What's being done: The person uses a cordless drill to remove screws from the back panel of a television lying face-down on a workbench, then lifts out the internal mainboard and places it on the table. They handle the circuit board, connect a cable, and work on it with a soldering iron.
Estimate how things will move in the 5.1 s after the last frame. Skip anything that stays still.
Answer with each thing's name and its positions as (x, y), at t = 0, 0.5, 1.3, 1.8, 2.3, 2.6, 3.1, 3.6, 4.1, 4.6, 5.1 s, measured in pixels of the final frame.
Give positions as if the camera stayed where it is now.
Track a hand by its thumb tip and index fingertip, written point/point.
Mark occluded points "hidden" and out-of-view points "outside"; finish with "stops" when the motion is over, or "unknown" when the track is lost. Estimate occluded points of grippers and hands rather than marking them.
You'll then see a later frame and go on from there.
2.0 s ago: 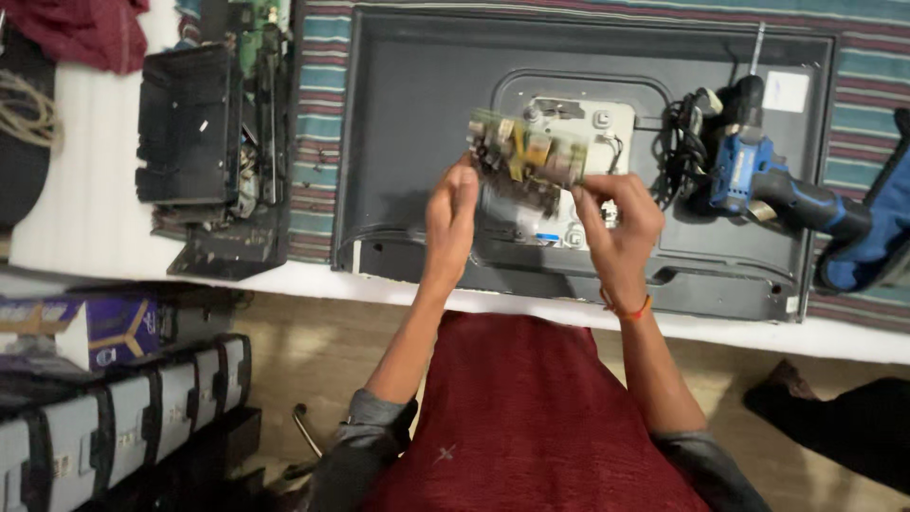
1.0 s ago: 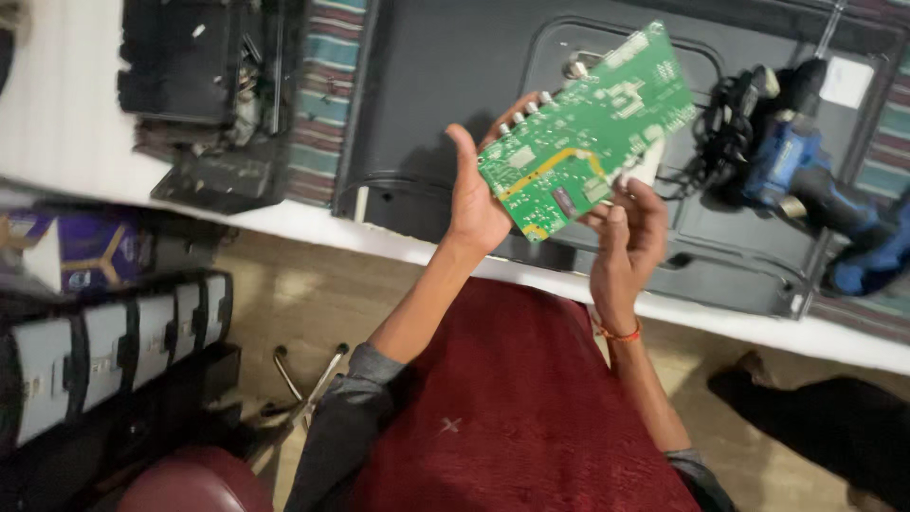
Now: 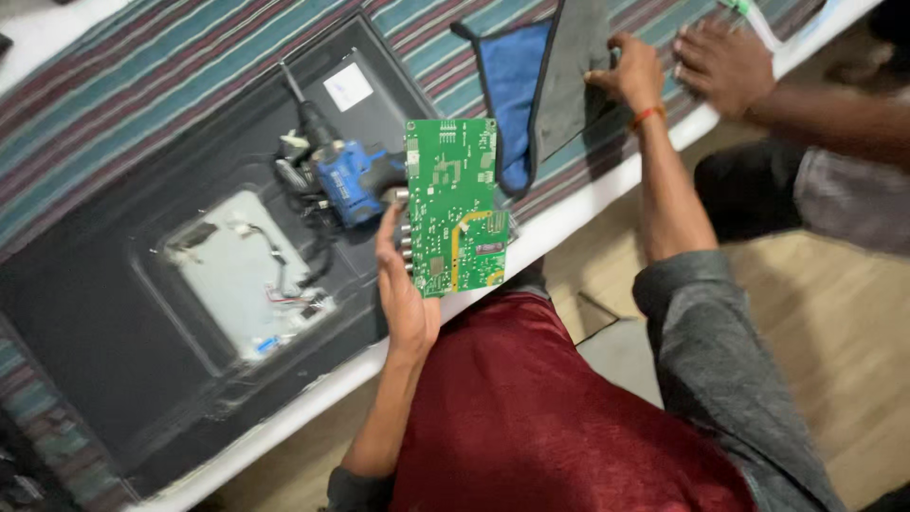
green TV mainboard with yellow stripe: (455, 208) (532, 108) (522, 138) stops
grey and blue cloth: (547, 78) hidden hidden hidden hidden hidden hidden hidden hidden hidden outside
wooden drawer with pink lining: hidden hidden (572, 231) (595, 267) (599, 280) (600, 286) (603, 293) (598, 294) (597, 284) (597, 284) hidden
small blue solder spool: hidden hidden hidden hidden hidden hidden hidden (600, 261) (586, 294) (551, 306) (573, 219)
left hand: (382, 250)/(401, 208) (489, 130)/(491, 109) (510, 301)/(505, 299) (507, 350)/(475, 342) (577, 389)/(553, 365) (611, 390)/(592, 367) (621, 409)/(608, 390) (608, 391)/(595, 376) (571, 306)/(554, 271) (557, 306)/(556, 283) (581, 224)/(567, 216)
right hand: (580, 49)/(619, 13) outside (531, 275)/(529, 254) (577, 312)/(574, 303) (562, 301)/(558, 290) (541, 276)/(535, 263) (531, 232)/(546, 219) (590, 254)/(589, 242) (595, 303)/(592, 280) (583, 317)/(569, 297) (610, 212)/(602, 202)

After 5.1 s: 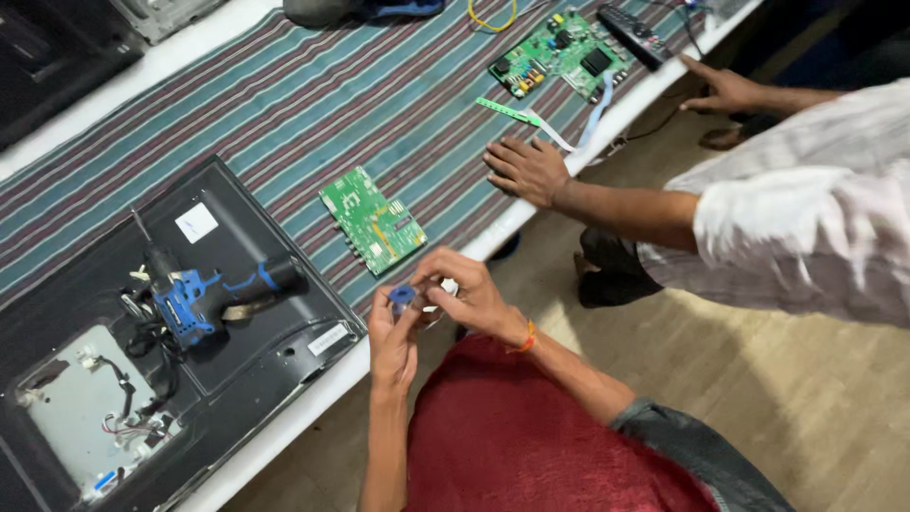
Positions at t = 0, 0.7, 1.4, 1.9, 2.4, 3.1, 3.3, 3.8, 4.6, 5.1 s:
small blue solder spool: (402, 297) (338, 257) (262, 288) (287, 255) (326, 228) (400, 215) (386, 213) (309, 180) (316, 225) (326, 88)
grey soldering iron stand: hidden hidden hidden hidden hidden outside outside (392, 28) (340, 89) (342, 85)
grey corded soldering iron: hidden hidden hidden hidden hidden hidden outside (452, 8) (410, 65) (385, 107)
left hand: (417, 301)/(406, 294) (349, 273)/(345, 261) (251, 288)/(266, 276) (529, 177)/(500, 184) (328, 227)/(335, 217) (398, 220)/(403, 215) (382, 215)/(391, 211) (317, 181)/(306, 172) (329, 213)/(325, 212) (338, 82)/(305, 47)
right hand: (430, 287)/(420, 279) (364, 257)/(358, 247) outside outside outside (621, 45)/(641, 8) outside (392, 76)/(422, 44) (380, 52)/(378, 60) (354, 87)/(358, 76)

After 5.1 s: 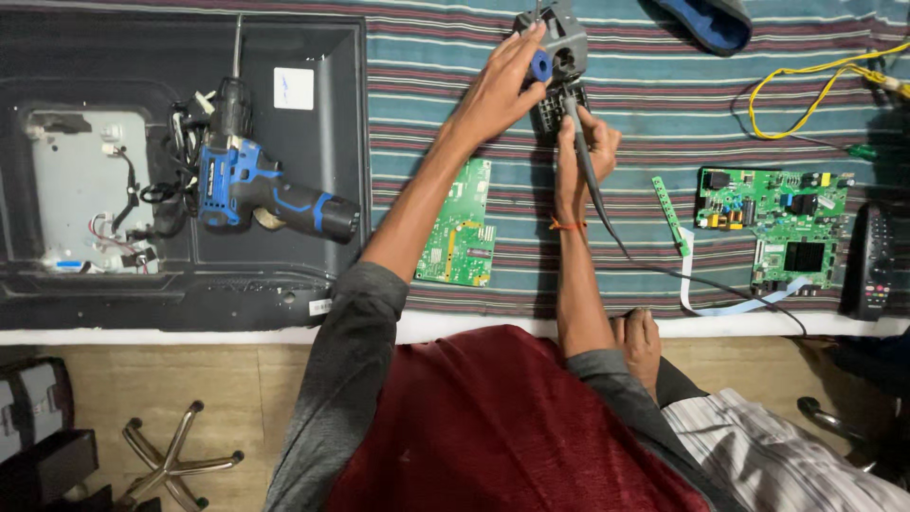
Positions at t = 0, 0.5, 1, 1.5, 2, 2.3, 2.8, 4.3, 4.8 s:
small blue solder spool: (540, 65) (543, 71) (541, 66) (529, 61) (478, 87) (434, 141) (390, 198) (417, 213) (400, 199)
grey soldering iron stand: (559, 64) (557, 64) (555, 69) (555, 72) (551, 77) (551, 77) (551, 77) (556, 63) outside
grey corded soldering iron: (579, 139) (576, 144) (607, 144) (623, 159) (612, 164) (615, 163) (796, 117) (590, 86) outside
left hand: (559, 71)/(563, 1) (558, 81)/(559, 11) (556, 78)/(556, 15) (551, 66)/(552, 13) (498, 91)/(487, 80) (451, 144)/(445, 135) (407, 200)/(407, 194) (433, 218)/(434, 208) (415, 204)/(417, 196)
right hand: (570, 93)/(584, 80) (578, 92)/(573, 88) (593, 96)/(580, 99) (654, 148)/(638, 148) (634, 160)/(619, 159) (636, 167)/(625, 163) (796, 110)/(803, 88) (530, 110)/(585, 71) (844, 81)/outside

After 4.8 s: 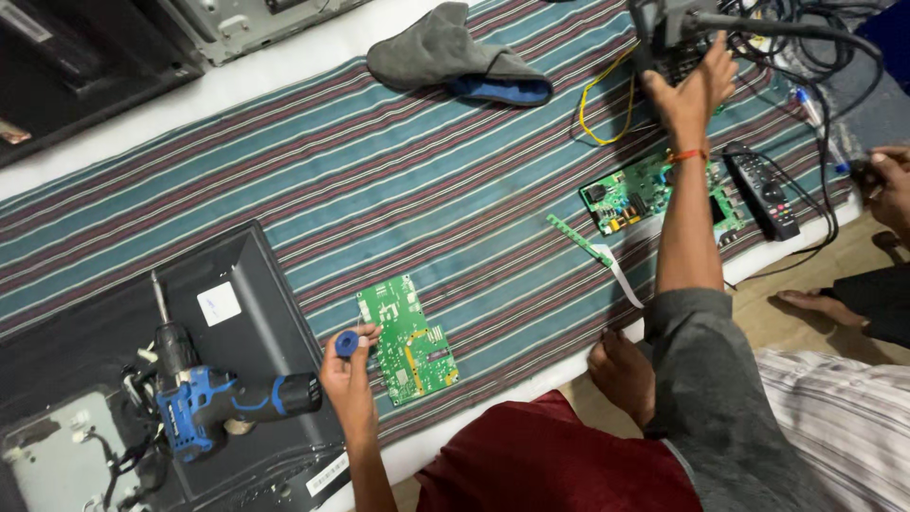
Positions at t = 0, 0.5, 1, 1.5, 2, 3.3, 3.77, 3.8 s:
small blue solder spool: (347, 343) (343, 344) (388, 343) (366, 232) (370, 212) stops
grey soldering iron stand: (673, 40) (688, 78) stops
left hand: (362, 339)/(362, 330) (359, 339)/(357, 332) (398, 343)/(382, 316) (369, 360)/(367, 334) (389, 420)/(404, 397) outside outside outside
right hand: (639, 74)/(729, 12) (629, 103)/(704, 79) (407, 361)/(381, 330) (376, 252)/(365, 229) (401, 267)/(404, 253) outside outside outside

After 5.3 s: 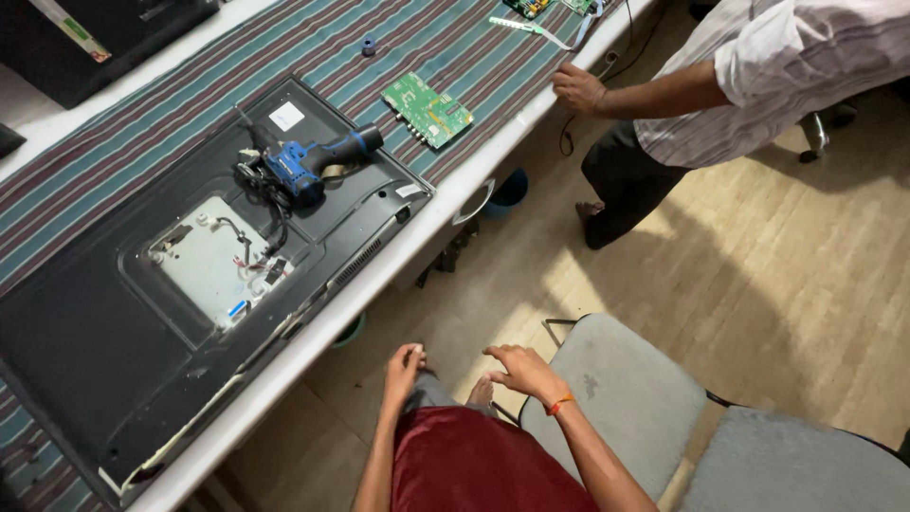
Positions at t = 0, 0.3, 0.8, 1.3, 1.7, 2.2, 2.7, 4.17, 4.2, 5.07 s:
left hand: (422, 338)/(427, 338) (408, 284)/(412, 278) (369, 270)/(424, 270) (323, 199)/(350, 77) (438, 173)/(447, 134) (422, 266)/(426, 260) (411, 246)/(415, 240) (391, 236)/(396, 241) (390, 235)/(395, 240) (360, 231)/(365, 236)
right hand: (486, 379)/(485, 353) (450, 339)/(449, 318) (426, 248)/(424, 235) (523, 286)/(590, 172) (491, 178)/(535, 121) (450, 244)/(445, 241) (408, 215)/(406, 207) (413, 223)/(410, 216) (416, 221)/(412, 214) (473, 139)/(470, 134)

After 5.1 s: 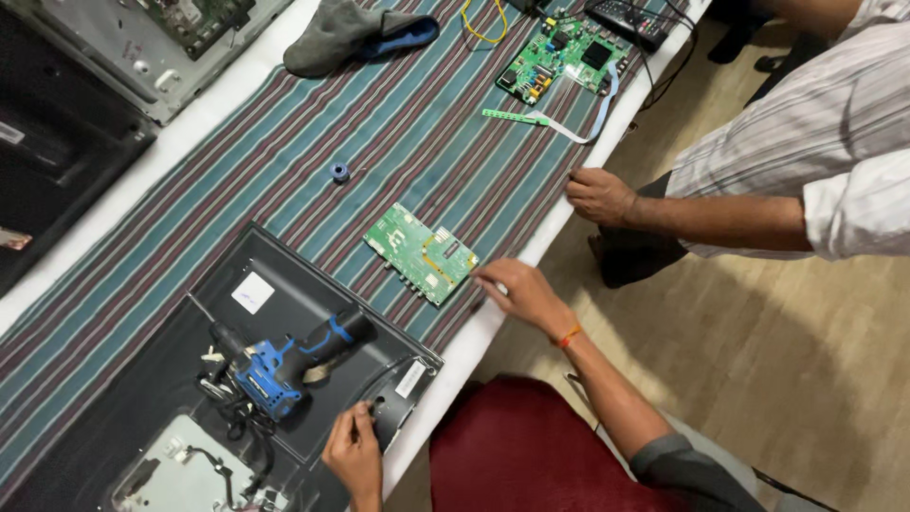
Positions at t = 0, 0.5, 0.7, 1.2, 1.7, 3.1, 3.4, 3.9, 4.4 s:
grey corded soldering iron: hidden hidden outside outside (409, 172) (404, 217) (399, 213) (387, 211) (424, 258)
left hand: (359, 406)/(365, 405) (419, 329)/(421, 326) (457, 303)/(457, 301) (479, 208)/(487, 207) (429, 187)/(440, 183) (425, 231)/(434, 223) (423, 228)/(432, 221) (411, 223)/(419, 212) (443, 264)/(454, 256)
right hand: (480, 282)/(476, 274) outside outside outside (449, 221)/(446, 178) (487, 238)/(475, 233) (490, 228)/(478, 224) (545, 288)/(551, 287) (535, 301)/(530, 291)

